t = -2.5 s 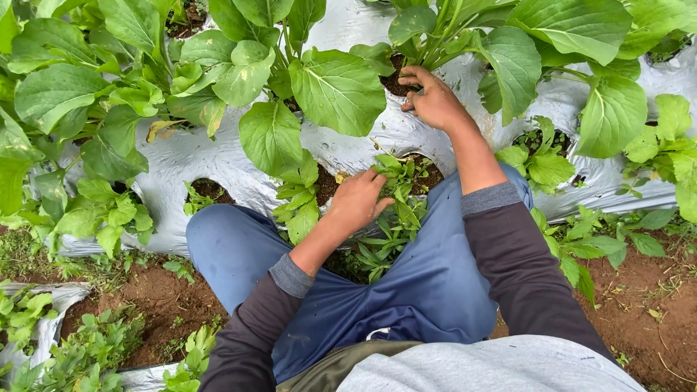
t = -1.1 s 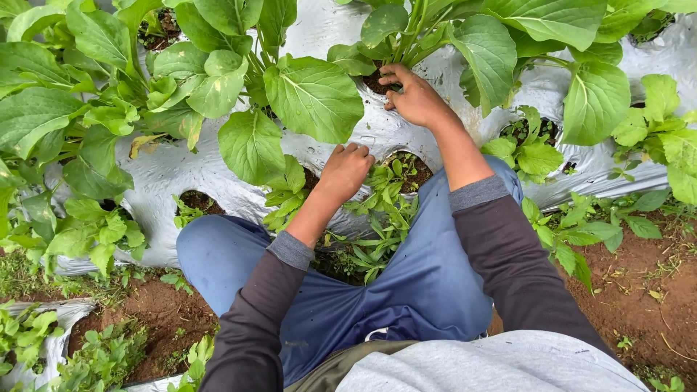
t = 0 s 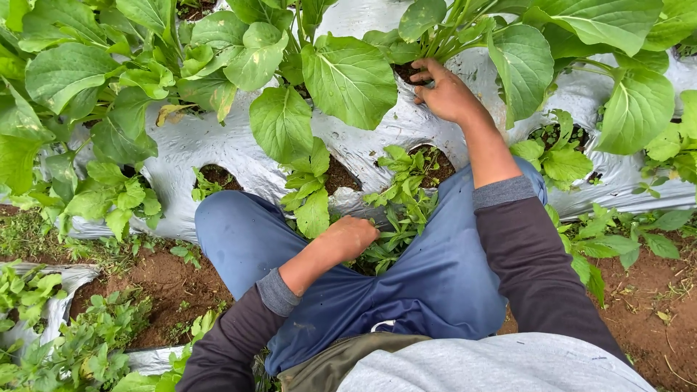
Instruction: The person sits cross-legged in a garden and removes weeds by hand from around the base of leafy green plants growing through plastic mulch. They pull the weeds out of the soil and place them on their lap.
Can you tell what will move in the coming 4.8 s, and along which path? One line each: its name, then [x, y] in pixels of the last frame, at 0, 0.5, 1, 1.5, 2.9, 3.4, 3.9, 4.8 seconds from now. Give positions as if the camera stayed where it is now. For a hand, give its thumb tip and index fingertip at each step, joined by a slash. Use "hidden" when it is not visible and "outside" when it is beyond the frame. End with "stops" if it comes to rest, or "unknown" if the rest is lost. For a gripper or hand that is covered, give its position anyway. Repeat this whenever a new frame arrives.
large leafy green plant: [300, 60] [300, 60] [275, 14] [281, 11] [267, 19] [263, 20] stops
left hand: [355, 235]/[367, 241] [334, 124]/[341, 113] [282, 97]/[289, 56] [286, 96]/[291, 51] [257, 89]/[279, 50] [261, 88]/[275, 50] [258, 92]/[276, 51] [265, 90]/[275, 50]
right hand: [420, 91]/[412, 64] [417, 93]/[413, 66] [356, 117]/[353, 108] [291, 100]/[300, 97] [290, 90]/[291, 92] [301, 86]/[298, 81] [311, 88]/[311, 86] [302, 71]/[301, 74]

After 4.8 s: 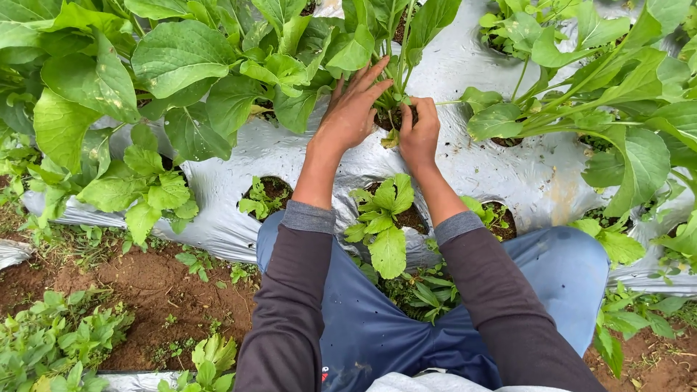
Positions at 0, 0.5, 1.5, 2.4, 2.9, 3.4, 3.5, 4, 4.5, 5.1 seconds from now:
small bunch of weeds: [401, 109] [397, 116] [403, 113] [406, 110] [412, 116] [406, 118] [403, 119] [418, 115] [410, 103] [420, 96]
right hand: [403, 105]/[399, 107] [396, 119]/[394, 112] [406, 118]/[404, 112] [401, 111]/[409, 106] [406, 120]/[404, 110] [388, 119]/[399, 115] [384, 124]/[396, 121] [411, 114]/[412, 107] [405, 102]/[410, 97] [419, 94]/[421, 92]

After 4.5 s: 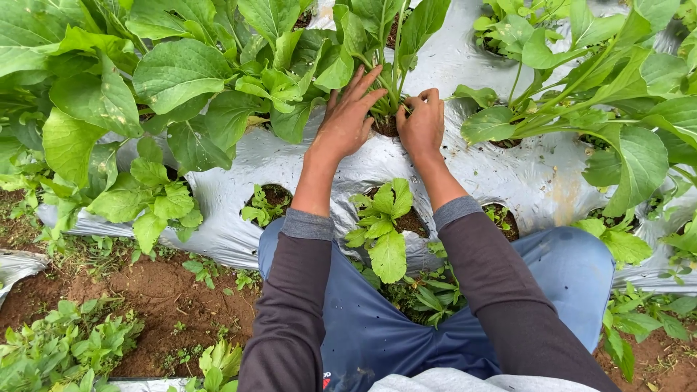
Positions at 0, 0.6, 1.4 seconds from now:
small bunch of weeds: [406, 108] [416, 102] [421, 130]
large leafy green plant: [378, 52] [379, 53] [399, 71]
left hand: [367, 123]/[388, 91] [368, 125]/[389, 92] [389, 146]/[408, 142]
right hand: [401, 107]/[406, 102] [415, 100]/[416, 97] [420, 142]/[425, 121]

